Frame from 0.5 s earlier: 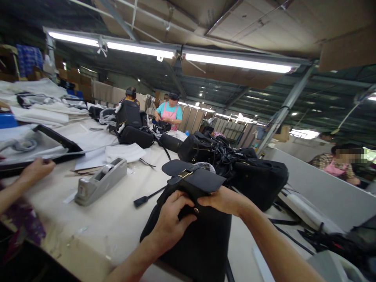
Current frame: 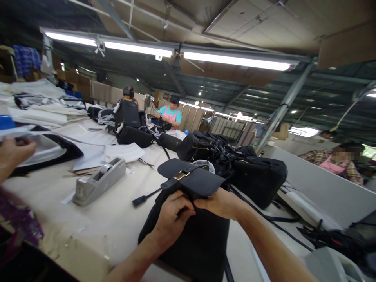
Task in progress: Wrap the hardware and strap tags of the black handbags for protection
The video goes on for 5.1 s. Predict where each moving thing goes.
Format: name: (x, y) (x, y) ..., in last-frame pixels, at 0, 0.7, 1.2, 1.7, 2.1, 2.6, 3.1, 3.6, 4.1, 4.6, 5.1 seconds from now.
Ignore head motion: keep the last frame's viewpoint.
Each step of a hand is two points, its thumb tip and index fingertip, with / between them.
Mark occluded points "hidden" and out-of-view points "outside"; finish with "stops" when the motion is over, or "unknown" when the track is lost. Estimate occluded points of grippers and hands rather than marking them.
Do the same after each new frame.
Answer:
black flap backpack with gold clasp: (188, 219) (190, 221) (190, 216) (193, 219) (188, 216) (193, 216) (193, 220) (194, 220) (190, 217) (189, 216) (183, 213)
left hand: (192, 208)/(192, 216) (181, 268)/(177, 270) (184, 225)/(211, 223) (218, 220)/(228, 208) (208, 213)/(218, 220) (228, 214)/(222, 226) (210, 207)/(220, 207) (237, 209)/(240, 218) (230, 216)/(236, 224) (230, 206)/(232, 213) (236, 237)/(242, 242)
right hand: (199, 203)/(193, 200) (199, 201)/(191, 193) (193, 202)/(185, 190) (230, 214)/(223, 209) (232, 214)/(230, 206) (229, 213)/(228, 220) (235, 213)/(231, 217) (251, 219)/(243, 217) (243, 219)/(246, 228) (232, 237)/(230, 251) (231, 185)/(227, 184)

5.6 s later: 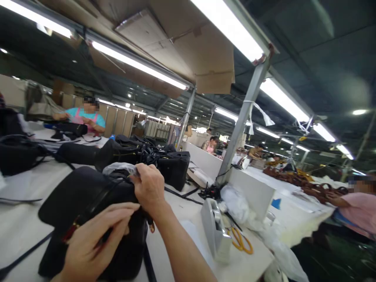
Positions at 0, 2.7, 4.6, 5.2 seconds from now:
black flap backpack with gold clasp: (95, 223) (181, 193) (179, 195) (176, 195)
left hand: (122, 219)/(132, 212) (196, 180)/(196, 191) (180, 164)/(180, 167) (166, 167)/(162, 165)

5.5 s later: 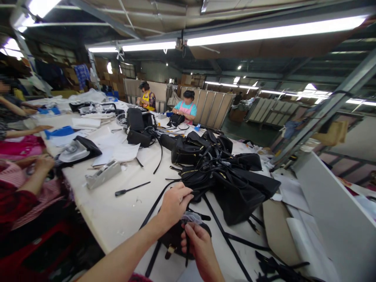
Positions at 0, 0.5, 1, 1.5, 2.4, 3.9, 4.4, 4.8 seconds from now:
black flap backpack with gold clasp: (182, 233) (184, 224) stops
black leather strap tag with gold emblem: (187, 241) (183, 220) (186, 225) (191, 224) (193, 225) (193, 229) (194, 230) (183, 239)
left hand: (191, 198)/(194, 202) (185, 228)/(181, 223) (184, 236)/(184, 231) (187, 230)/(185, 227) (189, 232)/(186, 226) (195, 231)/(193, 229) (193, 229)/(194, 228) (191, 219)/(191, 223)
right hand: (185, 222)/(182, 223) (186, 230)/(183, 220) (187, 227)/(188, 218) (192, 229)/(193, 222) (192, 230)/(196, 230) (194, 235)/(192, 229) (189, 240)/(189, 227) (185, 250)/(180, 250)

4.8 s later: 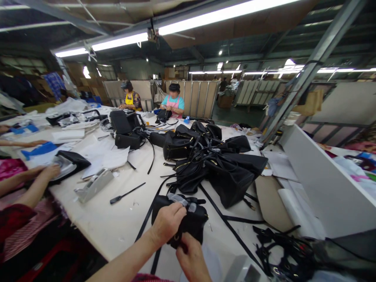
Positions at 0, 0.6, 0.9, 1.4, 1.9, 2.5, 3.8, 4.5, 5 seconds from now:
black leather strap tag with gold emblem: (179, 233) (174, 231) (175, 199) (177, 197) (179, 196) (172, 195) (176, 227) (176, 227) (178, 220)
white tissue wrapping sheet: (209, 262) (209, 262) (209, 262) (209, 262) (209, 262) (205, 240) (186, 229) (178, 225) (183, 222)
left hand: (183, 213)/(184, 216) (189, 206)/(184, 211) (184, 191)/(178, 194) (183, 190)/(182, 188) (185, 190)/(186, 188) (178, 190)/(182, 192) (183, 216)/(182, 222) (186, 216)/(182, 219) (184, 208)/(182, 212)
right hand: (182, 244)/(178, 244) (177, 249)/(170, 245) (208, 257)/(201, 256) outside outside (209, 255)/(216, 252) (198, 232)/(195, 233) (190, 227)/(188, 226) (199, 219)/(193, 218)

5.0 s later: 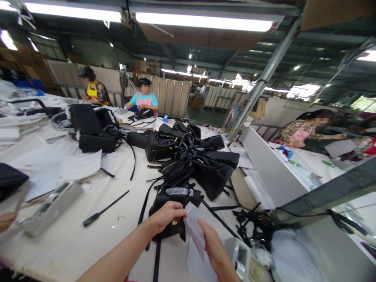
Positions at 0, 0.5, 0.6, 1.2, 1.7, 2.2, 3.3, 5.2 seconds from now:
black leather strap tag with gold emblem: (183, 226) (182, 231) (182, 232) (181, 234) (186, 237) (184, 241) (192, 238) (199, 242)
white tissue wrapping sheet: (195, 229) (198, 237) (197, 234) (184, 235) (189, 240) (190, 241) (198, 236) (204, 237)
left hand: (188, 212)/(184, 217) (186, 215)/(182, 213) (185, 216)/(181, 213) (182, 222)/(179, 217) (174, 217)/(172, 220) (187, 222)/(184, 232) (198, 216)/(193, 222) (197, 228)/(197, 225)
right hand: (201, 219)/(192, 219) (195, 217)/(194, 217) (192, 211)/(188, 213) (186, 213)/(186, 205) (185, 214)/(184, 205) (185, 216)/(186, 208) (198, 234)/(200, 220) unknown

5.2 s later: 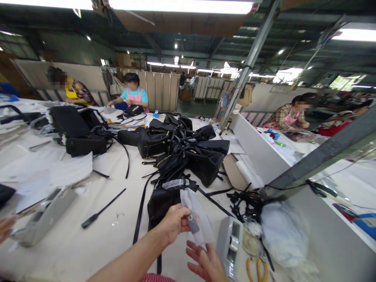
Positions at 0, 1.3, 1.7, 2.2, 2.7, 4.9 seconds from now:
black leather strap tag with gold emblem: (194, 225) (178, 222) (178, 215) (174, 209) (174, 208) (172, 200)
white tissue wrapping sheet: (197, 219) (178, 224) (179, 215) (175, 208) (174, 208) (173, 199)
left hand: (191, 213)/(192, 211) (186, 214)/(180, 218) (181, 210)/(177, 216) (176, 210)/(180, 207) (176, 208)/(181, 205) (176, 196)/(177, 199)

